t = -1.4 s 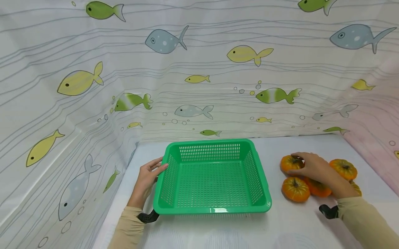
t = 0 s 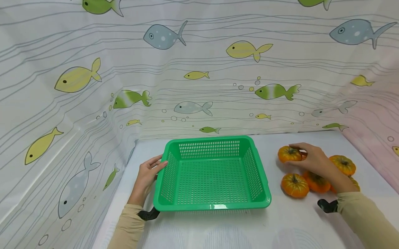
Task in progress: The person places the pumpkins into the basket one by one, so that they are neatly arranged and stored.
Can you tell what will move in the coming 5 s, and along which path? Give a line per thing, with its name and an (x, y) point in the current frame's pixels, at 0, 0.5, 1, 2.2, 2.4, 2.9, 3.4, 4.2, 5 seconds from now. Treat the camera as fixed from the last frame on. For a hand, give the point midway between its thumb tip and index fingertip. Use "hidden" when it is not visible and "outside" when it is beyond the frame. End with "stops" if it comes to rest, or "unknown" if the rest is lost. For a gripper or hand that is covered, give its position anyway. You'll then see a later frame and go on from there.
small orange pumpkin: (289, 155) (283, 154) (269, 149) (224, 147) (218, 148) (204, 156) (195, 160) (189, 165) (189, 164)
right hand: (285, 154) (279, 154) (264, 148) (219, 148) (213, 149) (198, 158) (189, 163) (183, 167) (184, 166)

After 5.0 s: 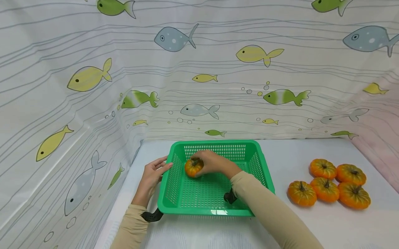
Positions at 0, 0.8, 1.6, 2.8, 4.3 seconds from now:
right hand: (189, 169) (191, 163) (196, 157) (241, 150) (315, 167)

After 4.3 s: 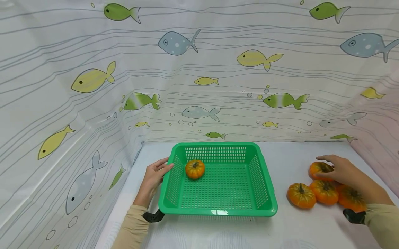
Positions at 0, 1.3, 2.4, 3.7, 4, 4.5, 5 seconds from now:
small orange pumpkin: (321, 172) (320, 169) (297, 158) (262, 152) (254, 152) (242, 152) (232, 155)
right hand: (314, 169) (315, 168) (292, 158) (256, 152) (249, 151) (236, 152) (226, 156)

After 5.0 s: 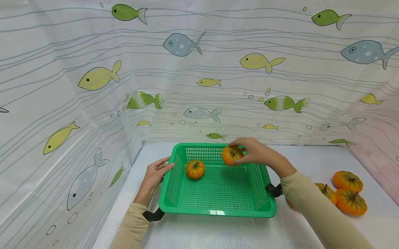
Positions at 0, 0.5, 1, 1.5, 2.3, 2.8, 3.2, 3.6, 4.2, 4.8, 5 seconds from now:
small orange pumpkin: (233, 156) (227, 160) (223, 164) (218, 167) (216, 171) stops
right hand: (227, 156) (220, 161) (216, 165) (211, 169) (209, 172) (209, 170) (209, 170) (209, 170) (209, 169) (208, 166) (207, 164)

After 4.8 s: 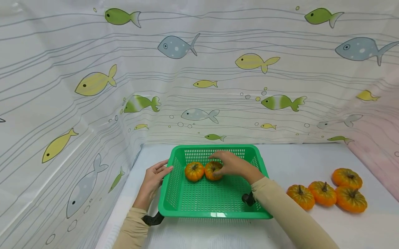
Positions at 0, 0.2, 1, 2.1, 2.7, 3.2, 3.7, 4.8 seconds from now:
right hand: (207, 168) (206, 166) (212, 158) (245, 150) (270, 153) (287, 156) (310, 162) (340, 173)

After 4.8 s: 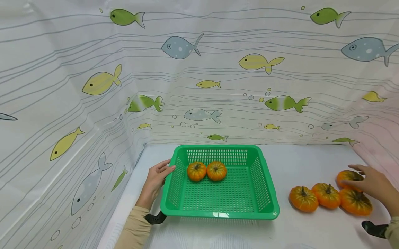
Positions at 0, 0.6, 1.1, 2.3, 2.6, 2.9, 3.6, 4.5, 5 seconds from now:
small orange pumpkin: (350, 181) (350, 180) (349, 179) (319, 165) (309, 163) (300, 162) (285, 158) (260, 154) (247, 156)
right hand: (345, 175) (347, 178) (346, 177) (313, 165) (302, 164) (293, 163) (278, 159) (253, 156) (240, 158)

